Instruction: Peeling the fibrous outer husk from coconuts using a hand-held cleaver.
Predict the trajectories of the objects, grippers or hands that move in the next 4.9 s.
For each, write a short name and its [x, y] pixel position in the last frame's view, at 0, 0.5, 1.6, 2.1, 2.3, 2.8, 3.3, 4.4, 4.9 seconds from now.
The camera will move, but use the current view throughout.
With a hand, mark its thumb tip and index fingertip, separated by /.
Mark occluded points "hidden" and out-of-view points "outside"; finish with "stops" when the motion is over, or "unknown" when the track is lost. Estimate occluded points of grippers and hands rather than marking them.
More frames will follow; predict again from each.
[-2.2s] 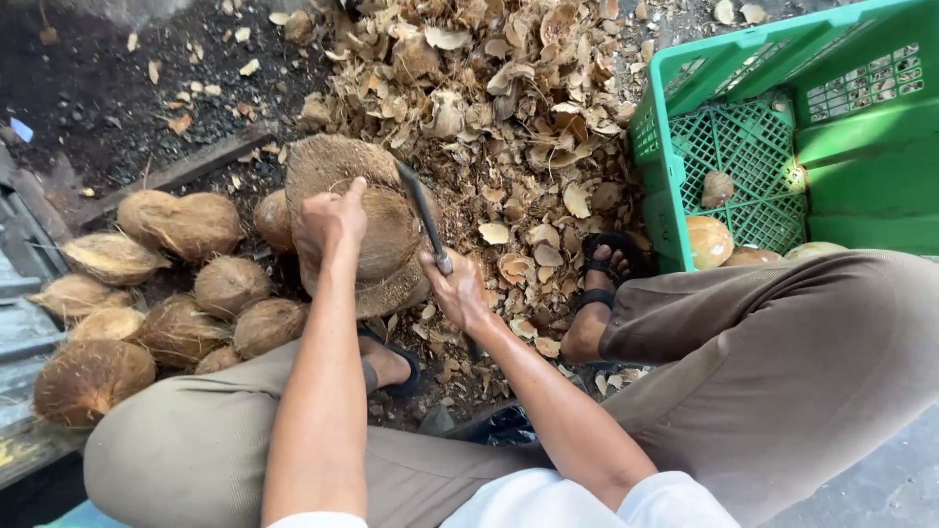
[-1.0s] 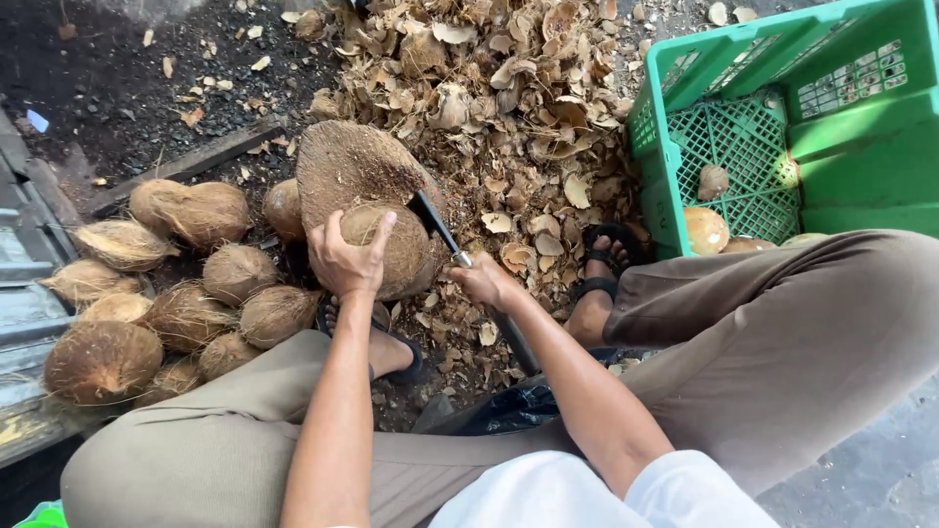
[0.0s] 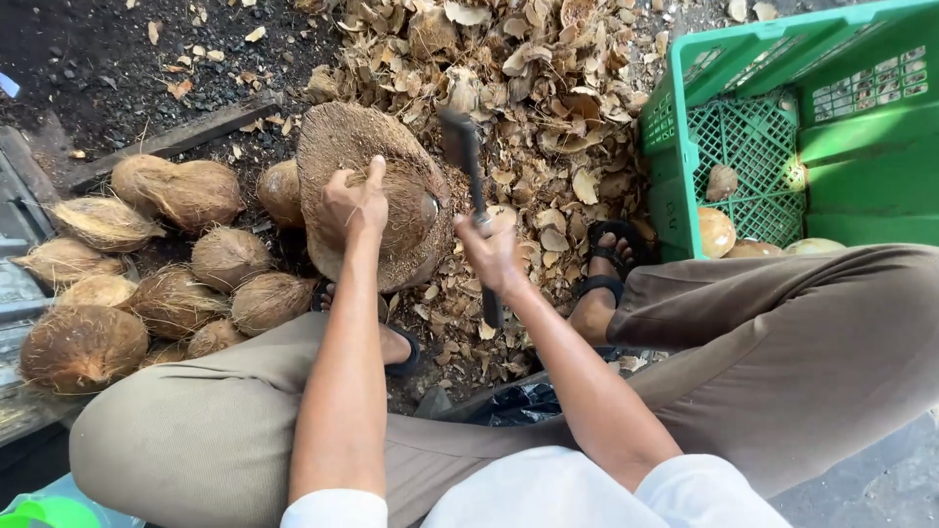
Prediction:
black cleaver: [478, 202] [455, 229] [461, 240] [466, 225] [497, 176] [508, 188] [459, 227] [456, 242] [454, 203]
left hand: [383, 162]/[360, 175] [382, 161]/[355, 175] [361, 180]/[343, 187] [379, 159]/[356, 168] [376, 158]/[357, 165] [378, 157]/[357, 162] [376, 160]/[355, 168] [347, 177]/[330, 175] [363, 160]/[348, 172]
right hand: [458, 222]/[467, 249] [444, 247]/[456, 269] [447, 262]/[456, 270] [450, 242]/[461, 257] [468, 199]/[478, 232] [464, 204]/[471, 242] [448, 241]/[460, 260] [448, 267]/[459, 277] [450, 228]/[455, 247]

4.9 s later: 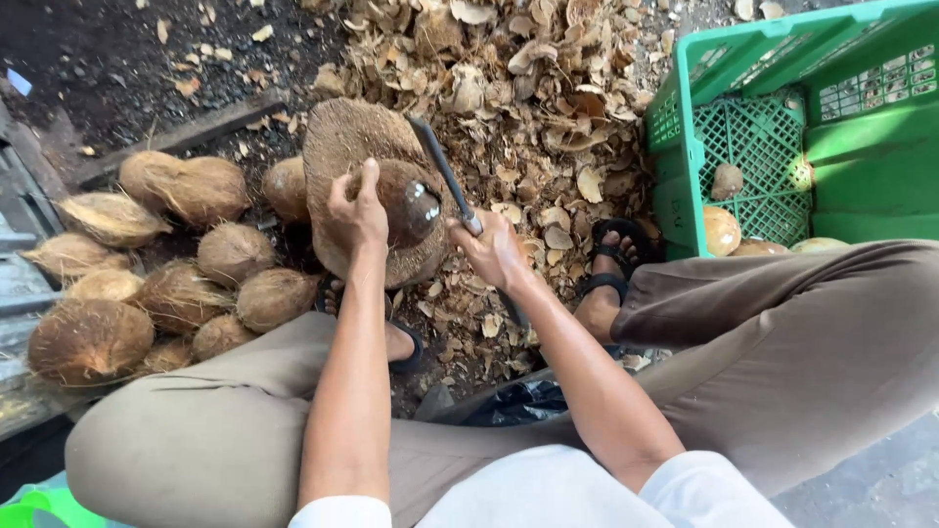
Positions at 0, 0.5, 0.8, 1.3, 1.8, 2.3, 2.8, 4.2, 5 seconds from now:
black cleaver: [461, 202] [467, 228] [469, 224] [478, 216] [476, 214] [502, 180] [514, 194] [474, 235] [485, 239]
brown coconut: [393, 204] [401, 210] [401, 205] [403, 222] [395, 215] [397, 207] [398, 219] [397, 228] [401, 214]
left hand: [371, 160]/[356, 172] [392, 168]/[373, 176] [391, 166]/[367, 176] [400, 186]/[365, 180] [381, 169]/[367, 178] [381, 169]/[371, 181] [377, 172]/[375, 192] [376, 174]/[365, 183] [376, 173]/[352, 193]
right hand: [456, 227]/[462, 247] [459, 242]/[473, 263] [459, 245]/[474, 263] [461, 236]/[474, 252] [461, 230]/[469, 253] [469, 203]/[473, 231] [470, 207]/[477, 244] [457, 246]/[468, 267] [475, 260]/[483, 274]

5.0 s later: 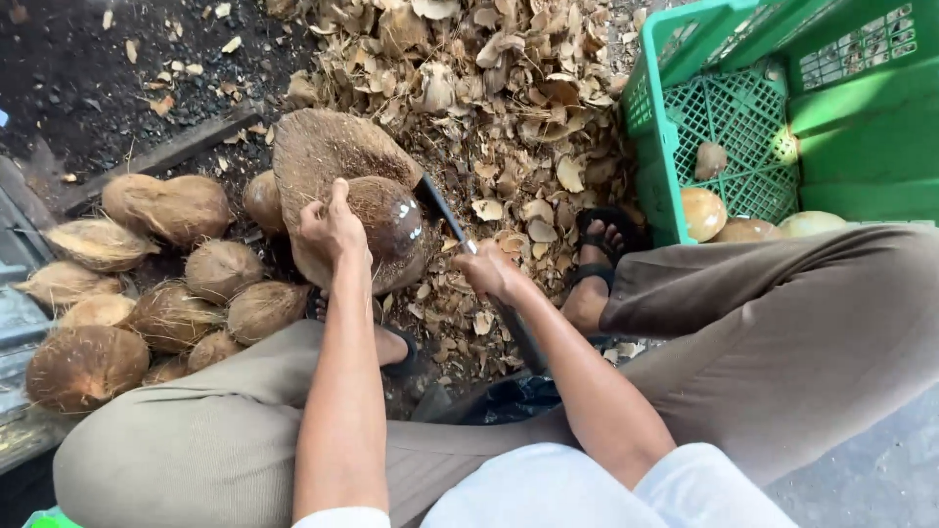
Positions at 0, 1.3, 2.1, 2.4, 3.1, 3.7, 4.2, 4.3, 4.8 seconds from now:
black cleaver: [462, 239] [452, 212] [452, 211] [445, 218] [446, 238] [453, 228] [428, 227] [447, 200] [475, 200]
left hand: [344, 181]/[324, 202] [367, 167]/[345, 170] [360, 170]/[334, 177] [353, 185]/[329, 180] [340, 197]/[325, 196] [340, 193]/[330, 198] [340, 175]/[340, 185] stops
right hand: [454, 260]/[463, 274] [437, 228]/[449, 254] [434, 233]/[449, 259] [436, 238]/[444, 256] [429, 253]/[439, 274] [439, 248]/[450, 264] [418, 245]/[436, 270] [420, 227]/[432, 258] [434, 219]/[441, 253]

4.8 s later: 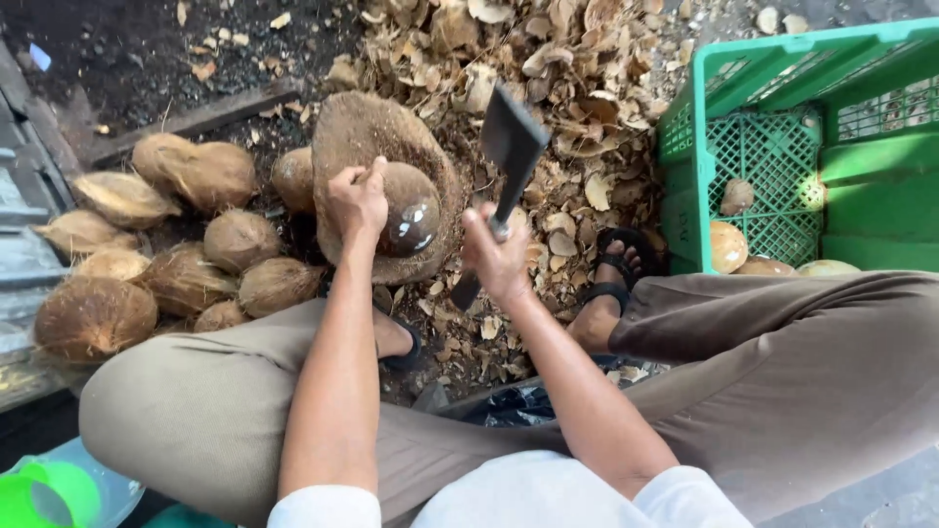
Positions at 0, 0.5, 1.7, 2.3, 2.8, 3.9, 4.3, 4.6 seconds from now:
black cleaver: [508, 198] [457, 226] [473, 205] [468, 236] [457, 233] [496, 193] [481, 196] [464, 187]
left hand: [379, 158]/[375, 170] [380, 162]/[372, 175] [380, 167]/[367, 179] [369, 175]/[346, 188] [381, 175]/[352, 168] [380, 159]/[365, 155] stops
right hand: [464, 212]/[467, 246] [452, 245]/[453, 262] [453, 225]/[458, 244] [454, 260]/[460, 273] [438, 257]/[449, 266] [465, 211]/[468, 240] [458, 211]/[463, 241] [445, 197]/[456, 232]

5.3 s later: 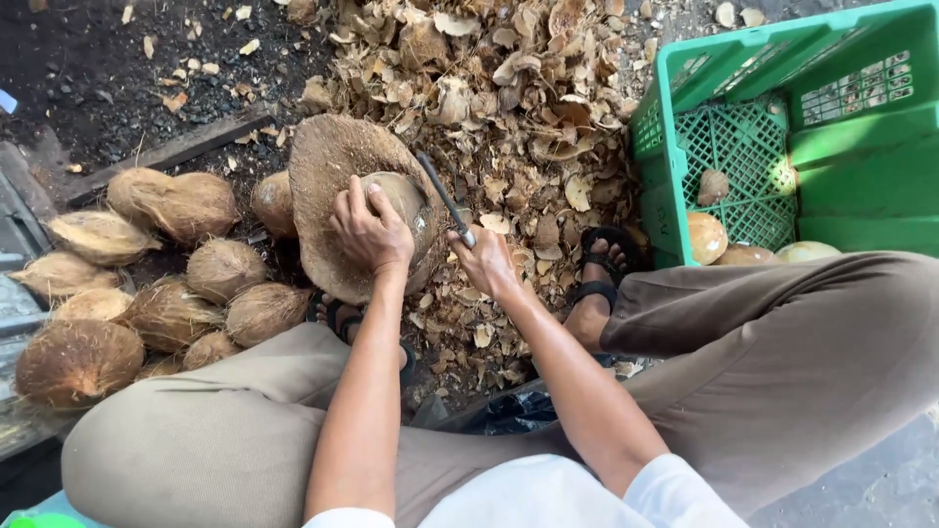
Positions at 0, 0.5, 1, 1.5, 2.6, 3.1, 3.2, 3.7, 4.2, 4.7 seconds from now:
black cleaver: [458, 221] [468, 230] [467, 216] [461, 228] [453, 252] [452, 258] [449, 251] [444, 252] [452, 252] [455, 243]
left hand: [374, 189]/[358, 178] [372, 188]/[355, 177] [378, 187]/[358, 177] [367, 201]/[325, 187] [372, 197]/[333, 198] [368, 197]/[334, 201] [368, 198]/[331, 203] [374, 200]/[330, 213] [373, 202]/[330, 208] [360, 184]/[339, 189]
right hand: [446, 236]/[461, 258] [453, 239]/[463, 257] [451, 229]/[461, 255] [443, 249]/[452, 267] [438, 276]/[448, 285] [438, 277]/[442, 294] [435, 270]/[441, 289] [435, 275]/[443, 289] [441, 273]/[449, 283] [445, 264]/[454, 277]

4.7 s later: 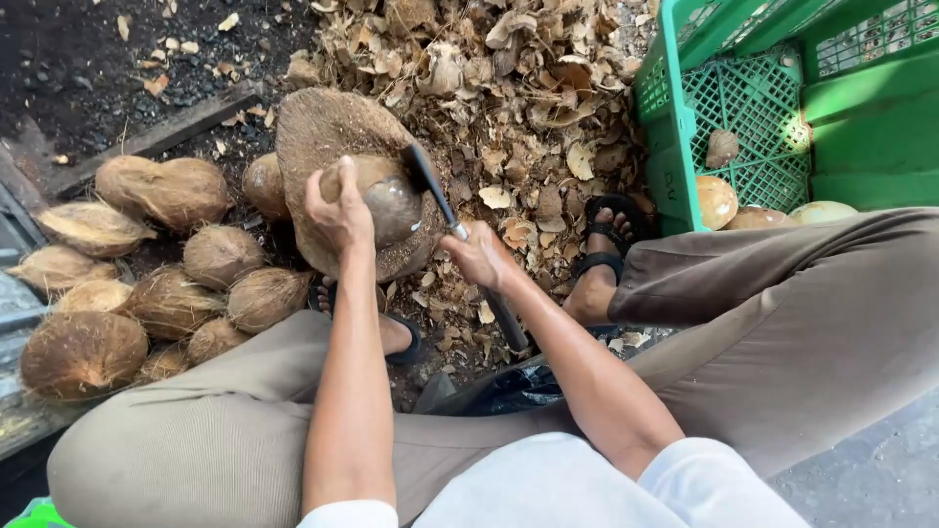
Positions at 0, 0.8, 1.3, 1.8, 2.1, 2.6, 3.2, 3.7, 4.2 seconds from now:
black cleaver: [452, 220] [450, 220] [463, 224] [465, 185] [454, 232] [480, 220] [487, 161] [491, 173] [453, 232]
brown coconut: [374, 201] [378, 197] [381, 210] [382, 194] [381, 208] [378, 221] [373, 203] [374, 213] [365, 217]
left hand: [350, 163]/[329, 169] [369, 161]/[345, 165] [368, 165]/[340, 167] [373, 165]/[340, 167] [371, 167]/[340, 169] [351, 184]/[336, 176] [351, 161]/[339, 166] [347, 161]/[339, 166] [334, 177]/[323, 176]
right hand: [442, 242]/[453, 256] [438, 231]/[451, 257] [446, 240]/[459, 258] [440, 210]/[453, 242] [442, 249]/[448, 265] [466, 227]/[472, 236] [453, 186]/[456, 225] [452, 188]/[457, 222] [443, 253]/[450, 266]

